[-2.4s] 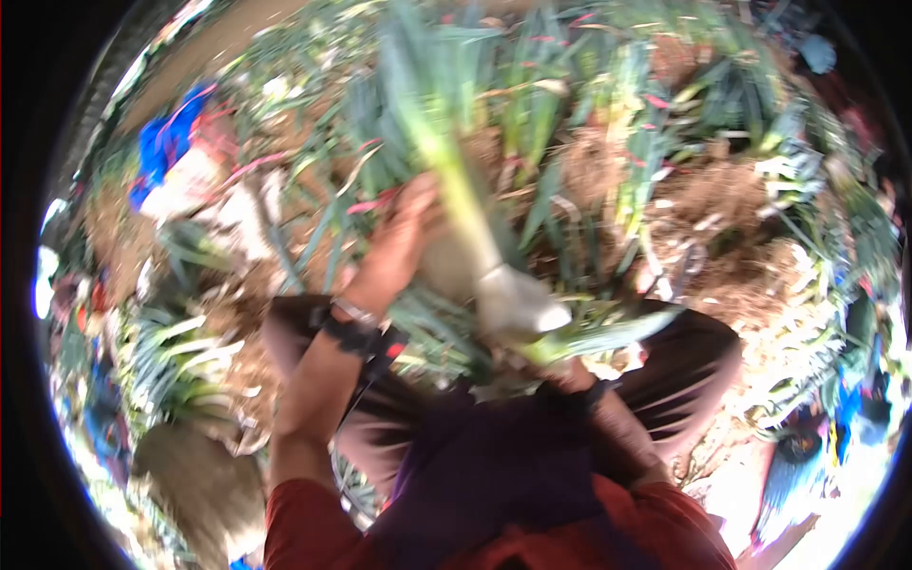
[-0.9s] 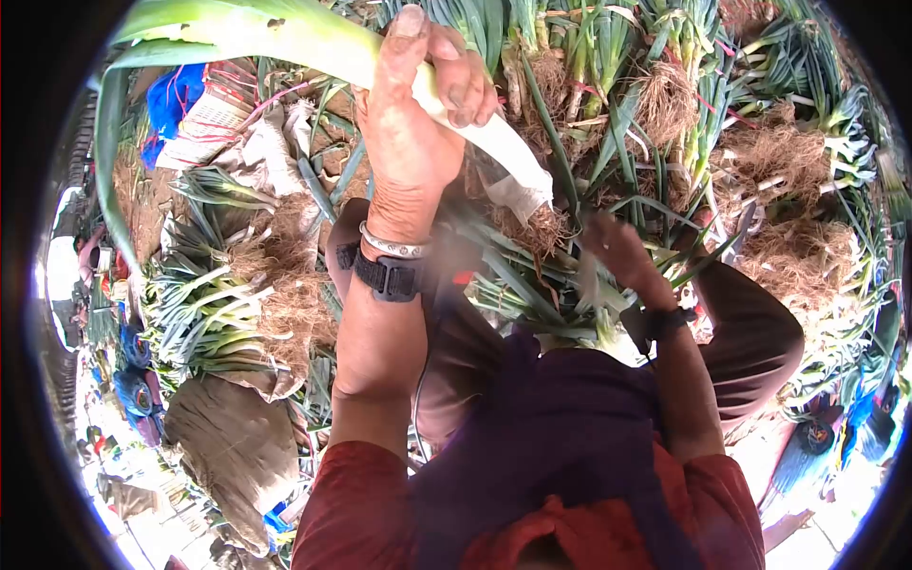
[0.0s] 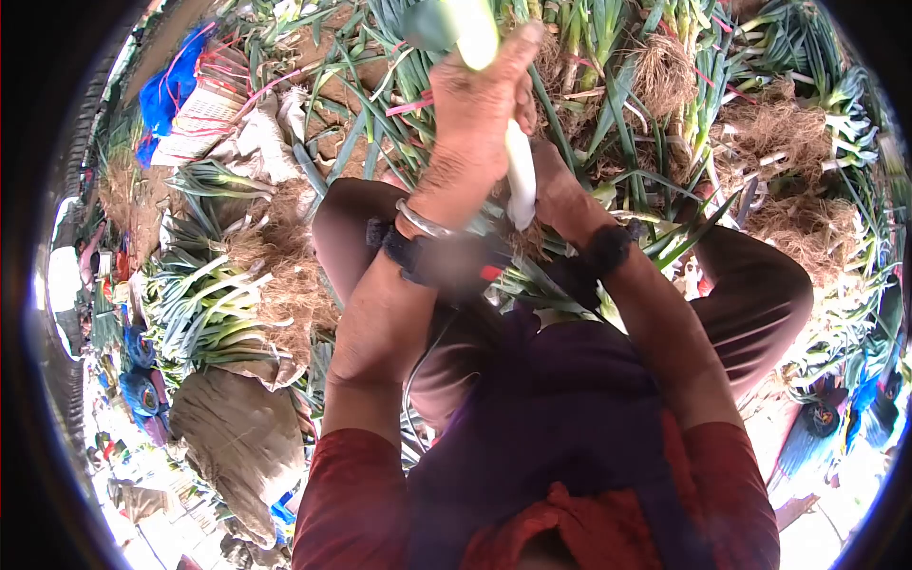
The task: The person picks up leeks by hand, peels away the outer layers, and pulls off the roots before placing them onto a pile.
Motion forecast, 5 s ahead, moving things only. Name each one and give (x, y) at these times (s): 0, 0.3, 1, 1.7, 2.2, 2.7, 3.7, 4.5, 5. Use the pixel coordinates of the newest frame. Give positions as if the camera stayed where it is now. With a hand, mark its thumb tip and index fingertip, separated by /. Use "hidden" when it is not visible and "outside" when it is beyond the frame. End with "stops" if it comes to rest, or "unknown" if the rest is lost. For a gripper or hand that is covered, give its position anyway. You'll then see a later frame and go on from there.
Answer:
thick leek with curved white stalk: (484, 64) (482, 69) (389, 75) (341, 103) (290, 120) (281, 117) (333, 99) (341, 107) (346, 116)
left hand: (537, 31)/(527, 60) (530, 18)/(520, 57) (372, 20)/(384, 46) (319, 59)/(336, 80) (256, 75)/(269, 101) (245, 86)/(261, 107) (311, 37)/(316, 22) (329, 67)/(321, 54) (329, 73)/(313, 61)
right hand: (505, 154)/(496, 170) (596, 213)/(602, 208) (550, 203)/(552, 175) (531, 189)/(523, 182) (606, 175)/(586, 178) (511, 245)/(502, 195) (481, 267)/(497, 233) (466, 262)/(475, 242) (473, 279)/(456, 264)

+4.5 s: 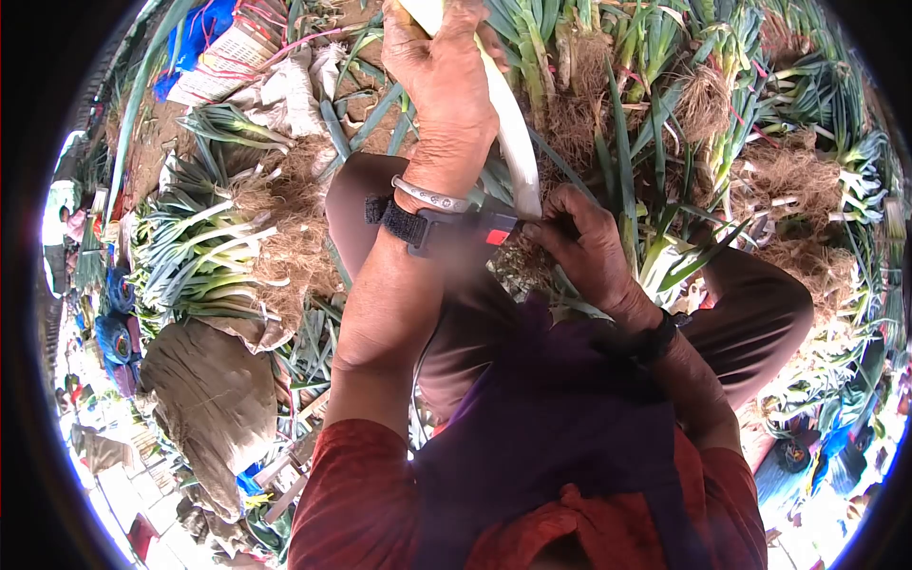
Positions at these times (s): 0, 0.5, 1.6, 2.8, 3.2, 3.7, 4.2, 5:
thick leek with curved white stalk: (456, 43) (453, 54) (578, 21) hidden hidden hidden hidden hidden
slender leek with narrow leaves: hidden hidden hidden hidden hidden (550, 31) (616, 17) (683, 175)
large leek with broad fanned leaves: hidden hidden hidden hidden hidden (532, 45) (512, 85) hidden
left hand: outside (444, 9)/outside (606, 30)/(597, 30) (540, 92)/(521, 81) (522, 115)/(513, 114) (570, 117)/(563, 110) (537, 149)/(523, 144) (718, 171)/(720, 157)
right hand: (529, 234)/(545, 215) (532, 253)/(523, 233) (649, 238)/(654, 208) (601, 156)/(594, 154) (607, 154)/(606, 148) (596, 128)/(584, 130) (680, 123)/(674, 134) (708, 191)/(692, 186)

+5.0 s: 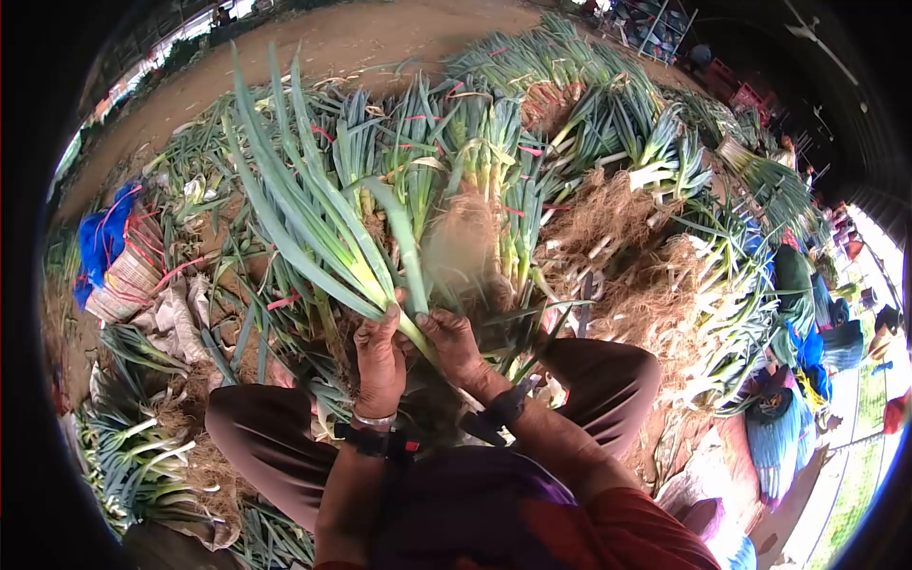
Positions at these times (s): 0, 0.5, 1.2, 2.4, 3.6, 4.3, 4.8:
slender leek with narrow leaves: (399, 319) (312, 297) (297, 293) (366, 290) (250, 303) (274, 337) (252, 331)
left hand: (393, 311)/(400, 297) (287, 280)/(294, 249) (253, 289)/(264, 273) (358, 352)/(358, 353) (198, 296)/(212, 274) (218, 331)/(244, 314) (198, 327)/(215, 307)
right hand: (421, 320)/(410, 323) (488, 356)/(490, 355) (343, 341)/(339, 318) (403, 342)/(391, 353) (433, 375)/(429, 368) (368, 365)/(367, 366) (441, 382)/(442, 382)

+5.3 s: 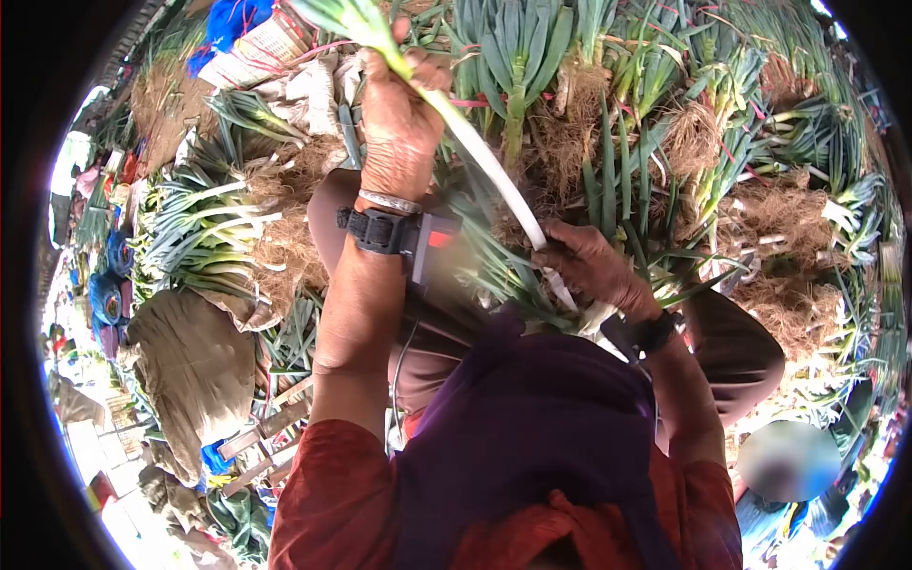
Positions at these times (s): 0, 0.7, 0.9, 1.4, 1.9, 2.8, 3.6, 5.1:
slender leek with narrow leaves: (425, 88) (414, 102) (402, 100) (432, 90) (873, 308) hidden hidden hidden
large leek with broad fanned leaves: (514, 111) (514, 111) (514, 111) (514, 111) (514, 111) (549, 120) (604, 177) (779, 125)
left hand: (366, 45)/(404, 30) (396, 76)/(404, 81) (400, 77)/(403, 79) (424, 64)/(432, 69) (757, 298)/(775, 283) (564, 183)/(555, 183) (584, 96)/(593, 86) (695, 104)/(682, 67)
right hand: (537, 258)/(534, 241) (615, 312)/(614, 291) (554, 260)/(552, 237) (637, 276)/(636, 258) (791, 316)/(793, 306) (588, 170)/(585, 164) (639, 179)/(631, 170) (669, 256)/(691, 228)

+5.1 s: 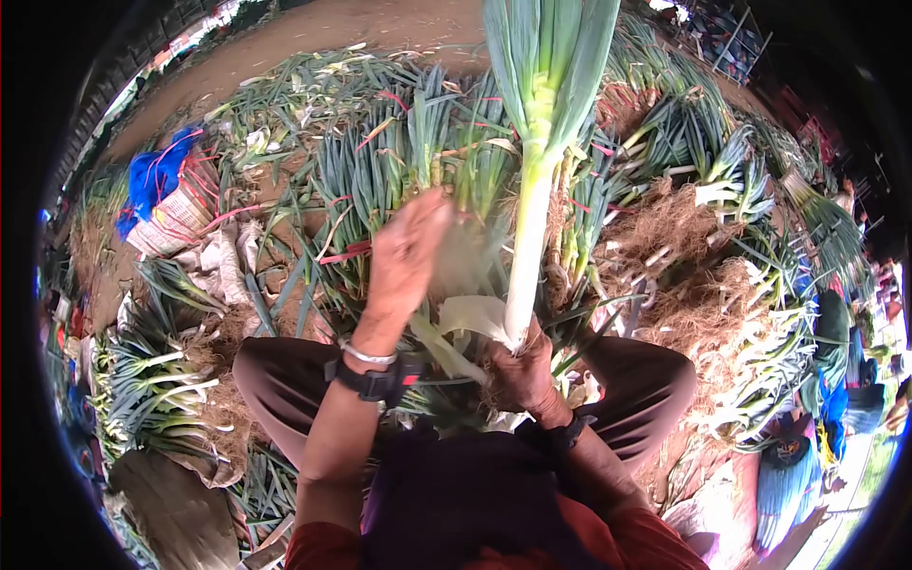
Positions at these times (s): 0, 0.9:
large leek with broad fanned leaves: (536, 185) (470, 195)
left hand: (444, 219)/(435, 190) (434, 196)/(503, 192)
right hand: (488, 341)/(502, 310) (501, 417)/(477, 376)

